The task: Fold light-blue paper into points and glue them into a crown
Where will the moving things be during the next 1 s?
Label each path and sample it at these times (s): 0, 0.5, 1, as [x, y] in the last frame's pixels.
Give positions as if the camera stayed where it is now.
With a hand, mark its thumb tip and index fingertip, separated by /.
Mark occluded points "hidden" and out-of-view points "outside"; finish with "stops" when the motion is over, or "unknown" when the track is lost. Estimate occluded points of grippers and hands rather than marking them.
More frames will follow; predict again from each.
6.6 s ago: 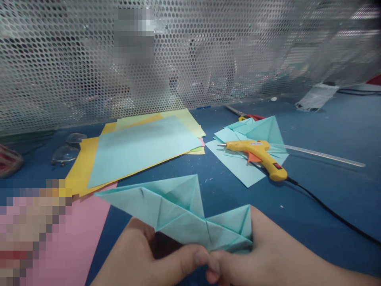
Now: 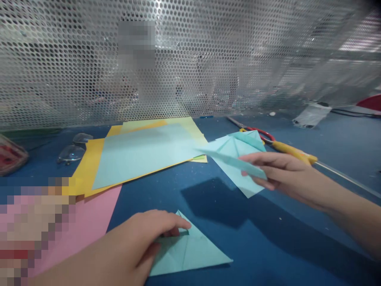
folded light-blue paper triangle: [232, 161] [221, 200] [220, 197]
left hand: [160, 240]/[190, 228] [161, 222]/[175, 239] [176, 242]/[180, 239]
right hand: [250, 165]/[235, 162] [248, 191]/[230, 203] [237, 198]/[243, 210]

